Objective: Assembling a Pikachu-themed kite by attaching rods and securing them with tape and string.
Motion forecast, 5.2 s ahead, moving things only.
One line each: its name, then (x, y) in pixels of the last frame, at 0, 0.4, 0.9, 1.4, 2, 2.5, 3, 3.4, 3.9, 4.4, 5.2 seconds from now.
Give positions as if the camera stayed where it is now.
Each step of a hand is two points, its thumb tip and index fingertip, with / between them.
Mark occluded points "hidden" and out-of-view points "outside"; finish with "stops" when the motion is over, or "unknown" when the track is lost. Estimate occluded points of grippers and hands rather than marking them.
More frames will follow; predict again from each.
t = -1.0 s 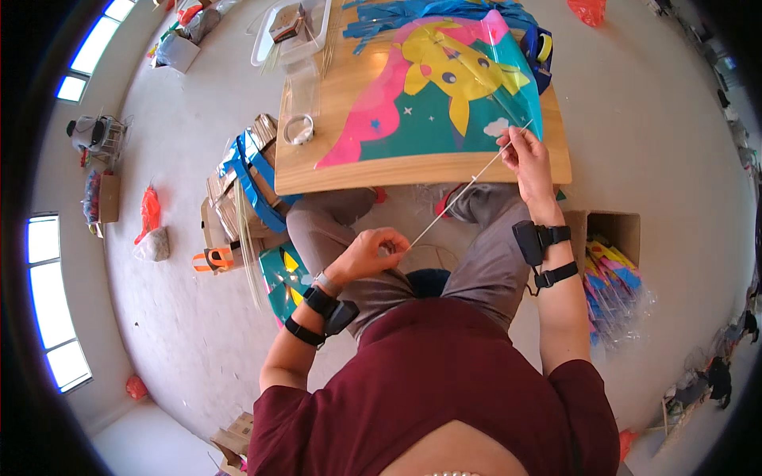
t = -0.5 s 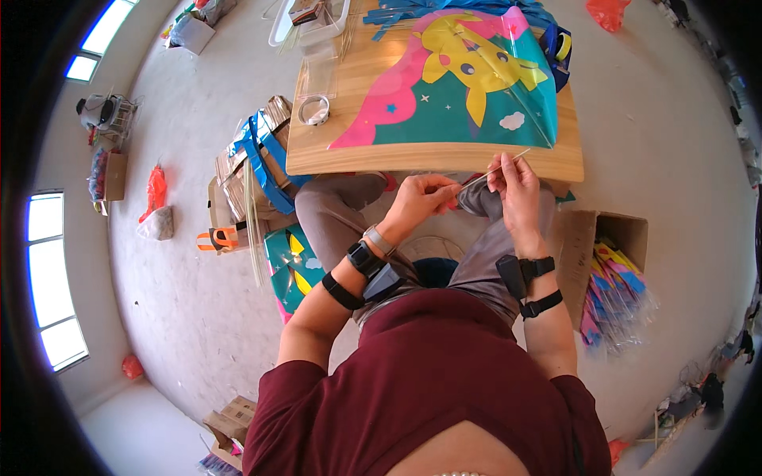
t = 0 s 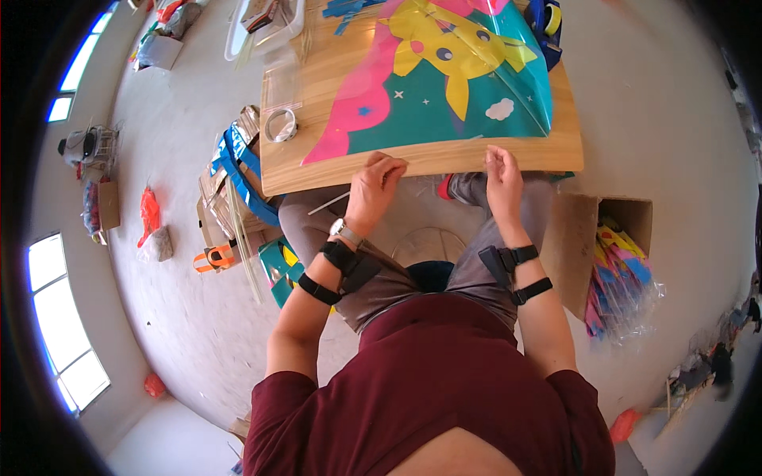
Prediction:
thin white kite rod: (401, 177) (406, 142) (407, 142) (407, 143) (402, 140) (398, 139) (392, 126) (393, 134) stops
left hand: (401, 170)/(405, 165) (403, 144)/(405, 142) (402, 145)/(405, 143) (403, 144)/(406, 142) (404, 144)/(406, 137) (405, 138)/(401, 128) (400, 129)/(398, 119) (398, 138)/(398, 128) (398, 140)/(397, 130) (398, 142)/(394, 128) (323, 176)/(312, 158)
right hand: (488, 153)/(484, 151) (494, 148)/(494, 130) (493, 151)/(491, 129) (491, 158)/(482, 130) stops

